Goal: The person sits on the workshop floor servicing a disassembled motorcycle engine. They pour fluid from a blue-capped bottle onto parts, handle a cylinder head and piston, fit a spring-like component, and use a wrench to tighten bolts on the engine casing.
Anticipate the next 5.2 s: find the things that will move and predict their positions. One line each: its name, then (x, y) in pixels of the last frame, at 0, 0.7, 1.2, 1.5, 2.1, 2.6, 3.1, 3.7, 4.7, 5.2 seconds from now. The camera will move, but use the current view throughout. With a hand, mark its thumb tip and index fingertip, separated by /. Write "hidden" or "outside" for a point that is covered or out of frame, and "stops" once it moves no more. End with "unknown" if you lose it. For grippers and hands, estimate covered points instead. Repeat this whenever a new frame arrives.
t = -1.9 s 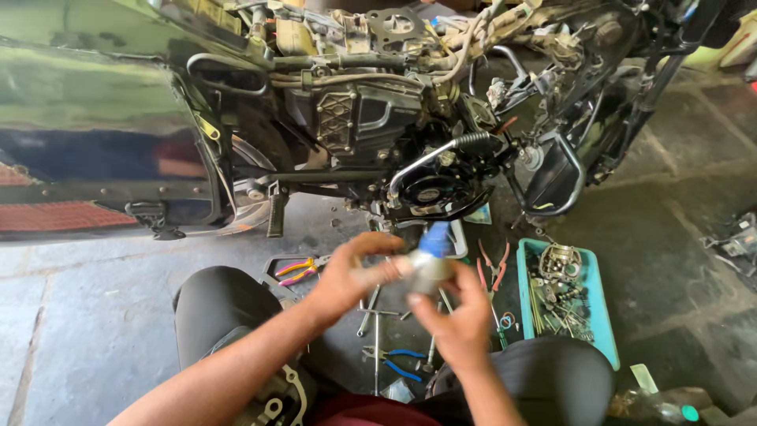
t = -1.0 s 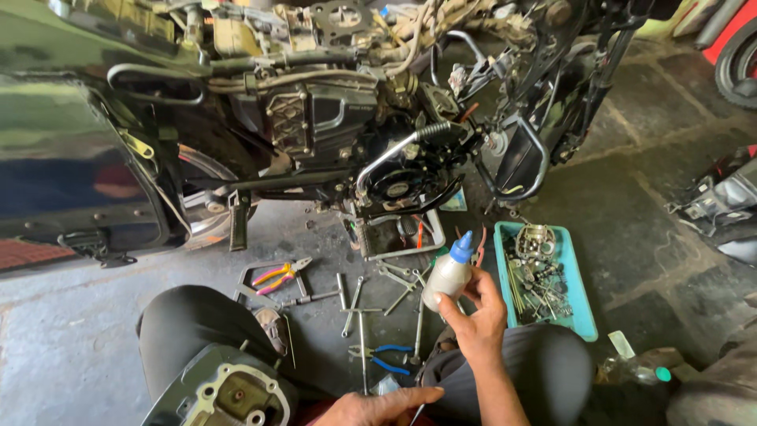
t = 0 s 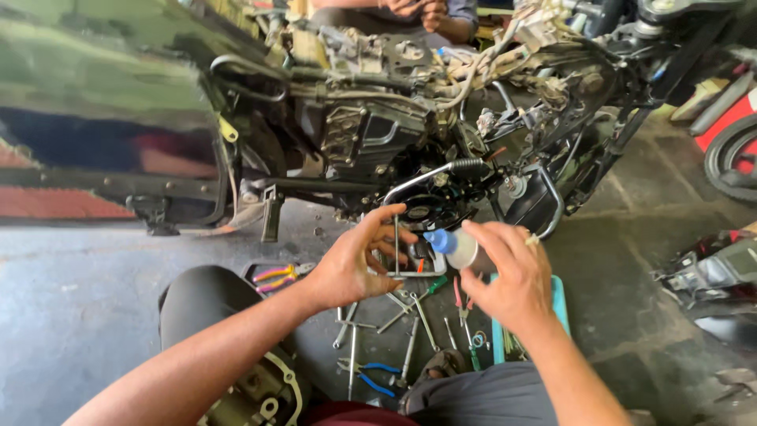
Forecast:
squeeze bottle with blue cap: (465, 250) (446, 222) (449, 225) (450, 228) (450, 242) (449, 258) (454, 234) (449, 258) (344, 317) (316, 332)
steel engine valve: (396, 246) (397, 252) (401, 254) (402, 256) (399, 251) (400, 251) (406, 262) (400, 252) (343, 207) (375, 226)
left hand: (399, 289)/(404, 204) (399, 295)/(404, 211) (402, 298)/(407, 214) (403, 300)/(409, 216) (402, 295)/(407, 212) (404, 293)/(407, 212) (405, 302)/(414, 219) (403, 294)/(408, 211) (342, 243)/(342, 169) (375, 254)/(369, 186)
right hand: (468, 267)/(469, 224) (462, 240)/(444, 198) (467, 244)/(450, 202) (469, 247)/(450, 206) (467, 262)/(448, 221) (464, 275)/(447, 237) (471, 252)/(457, 213) (461, 271)/(449, 235) (315, 332)/(316, 318) (398, 255)/(383, 245)

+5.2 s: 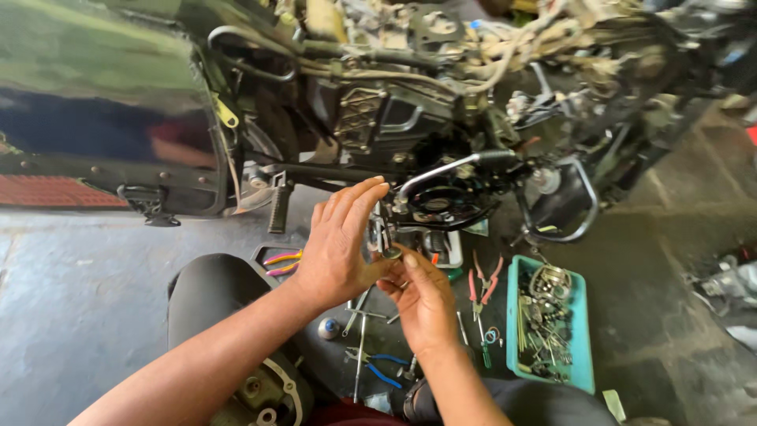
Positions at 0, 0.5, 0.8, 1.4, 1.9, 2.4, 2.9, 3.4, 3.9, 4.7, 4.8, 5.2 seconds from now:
steel engine valve: (388, 230) (434, 277) (420, 288) (407, 307) (402, 311) (414, 306) (418, 312) (402, 298) (373, 263) (406, 258) (402, 258) (378, 246)
black finned cylinder head: (258, 393) (258, 393) (241, 394) (224, 388) (223, 384) (206, 379) (222, 361) (194, 320) (331, 224) (384, 228) stops
left hand: (387, 262)/(381, 188) (333, 329)/(317, 250) outside/(245, 409) outside/(261, 363) (275, 418)/(273, 355) outside/(250, 352) outside/(247, 343) (144, 396)/(162, 293) (247, 253)/(295, 192) (311, 236)/(355, 204) stops
right hand: (413, 262)/(396, 249) (436, 288)/(435, 275) (437, 312)/(434, 300) (420, 325)/(419, 309) (419, 336)/(422, 315) (430, 330)/(432, 308) (430, 330)/(433, 309) (418, 314)/(418, 289) (404, 285)/(410, 257) (419, 274)/(429, 247) (416, 271)/(423, 243) (382, 249)/(395, 231)

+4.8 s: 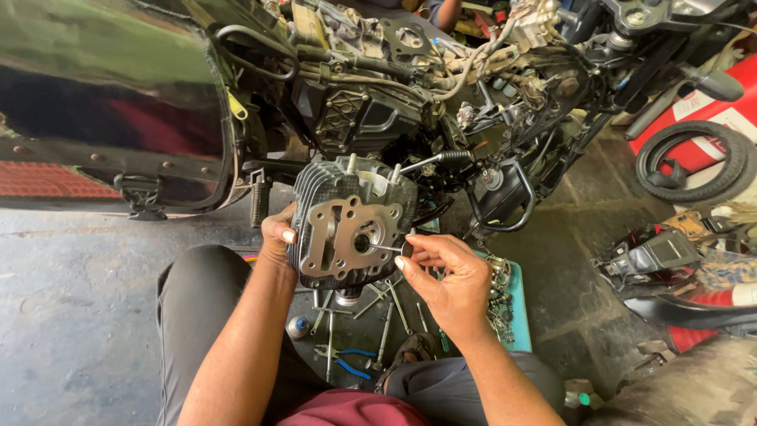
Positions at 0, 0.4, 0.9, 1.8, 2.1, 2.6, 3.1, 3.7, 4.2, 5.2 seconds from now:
steel engine valve: (389, 248) (372, 237) (374, 244) hidden hidden hidden hidden hidden hidden hidden
black finned cylinder head: (351, 228) (348, 222) (353, 232) (358, 253) (339, 251) (290, 287) (272, 301) (358, 326) stops
left hand: (290, 234)/(329, 205) (291, 232)/(331, 200) (295, 237)/(336, 209) (298, 256)/(346, 229) (280, 255)/(326, 225) (222, 323)/(252, 260) (216, 356)/(227, 296) (354, 331)/(348, 322) (367, 338)/(356, 318) (389, 298)/(370, 275)
right hand: (401, 259)/(407, 234) (375, 240)/(388, 224) (369, 289)/(411, 229) (439, 299)/(464, 259) outside/(394, 425) (355, 315)/(356, 311) (335, 305)/(340, 311) (357, 334)/(356, 337) (376, 324)/(362, 335) (386, 281)/(387, 278)

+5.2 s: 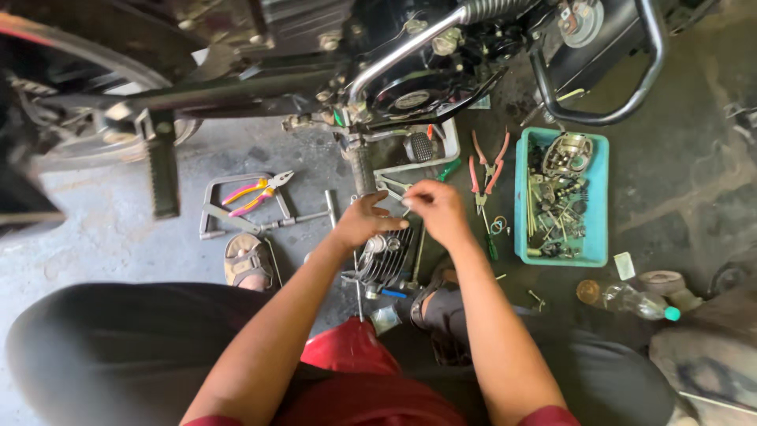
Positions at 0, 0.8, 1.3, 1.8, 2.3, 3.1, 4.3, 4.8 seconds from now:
squeeze bottle with blue cap: hidden (313, 262) (320, 247) (447, 179) (465, 168) (468, 169) (459, 184) (452, 221)
steel engine valve: (396, 196) (265, 219) (280, 183) (354, 168) (369, 198) (372, 196) (370, 196) (361, 190)
left hand: (409, 224)/(387, 188) (294, 260)/(247, 169) (311, 233)/(259, 128) (369, 229)/(358, 107) (385, 251)/(377, 139) (381, 247)/(383, 138) (384, 243)/(380, 137) (374, 243)/(370, 131)
right hand: (405, 199)/(407, 195) (310, 278)/(312, 238) (295, 253)/(310, 217) (444, 210)/(457, 150) (473, 197)/(470, 137) (482, 195)/(472, 135) (475, 213)/(465, 160) (468, 244)/(454, 200)

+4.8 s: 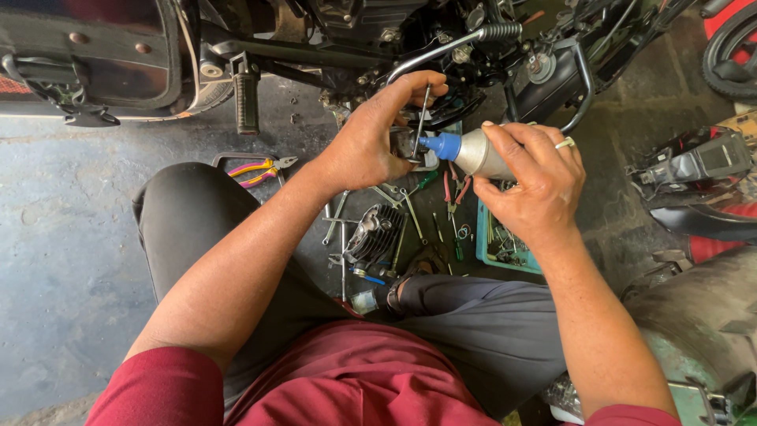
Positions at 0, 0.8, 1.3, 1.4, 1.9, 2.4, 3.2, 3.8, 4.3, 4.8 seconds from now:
squeeze bottle with blue cap: (475, 153) (321, 231) (306, 240) stops
steel engine valve: (421, 123) (391, 103) (373, 91) (385, 102) (455, 159) (493, 178) (520, 180) (505, 200) (426, 217) (418, 219)
black finned cylinder head: (376, 238) (376, 238) (376, 238) (376, 238) (376, 238) (377, 235) (378, 231) (402, 225) (382, 211) (379, 215)
left hand: (416, 170)/(441, 78) (360, 147)/(388, 57) (368, 128)/(372, 36) (388, 137)/(376, 43) (461, 179)/(466, 102) (489, 206)/(468, 128) (395, 248)/(367, 225) (395, 224)/(387, 208) (360, 211)/(362, 193) (358, 215)/(357, 194)
right hand: (482, 173)/(487, 127) (312, 237)/(323, 216) (322, 230)/(319, 207) (348, 205)/(344, 196) (464, 188)/(459, 171) (500, 199)/(511, 185) (536, 202)/(553, 188) (527, 224)/(539, 206) (444, 237)/(455, 221) (426, 235)/(439, 220)

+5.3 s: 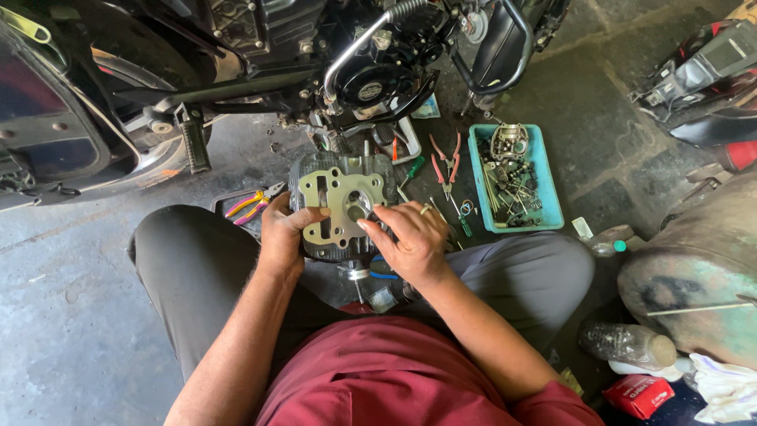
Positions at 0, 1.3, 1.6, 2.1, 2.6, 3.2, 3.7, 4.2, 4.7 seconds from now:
black finned cylinder head: (343, 207) (347, 186) (366, 150) (337, 157) (332, 153) (371, 152) (357, 153) (353, 147) (354, 146)
dirty grey-brown rag: hidden hidden hidden hidden (514, 336) (490, 173) (467, 204) hidden hidden
left hand: (322, 212)/(317, 190) (334, 210)/(312, 158) (358, 184)/(340, 121) (328, 192)/(322, 138) (326, 188)/(328, 159) (341, 173)/(347, 136) (340, 176)/(349, 145) (334, 170)/(339, 133) (335, 169)/(339, 133)
right hand: (363, 221)/(377, 209) (561, 269)/(569, 269) (515, 292)/(518, 294) (446, 358)/(452, 354) (569, 356)/(563, 348) (467, 140)/(468, 140) (467, 166)/(490, 177) (539, 258)/(555, 257) (402, 231)/(405, 224)

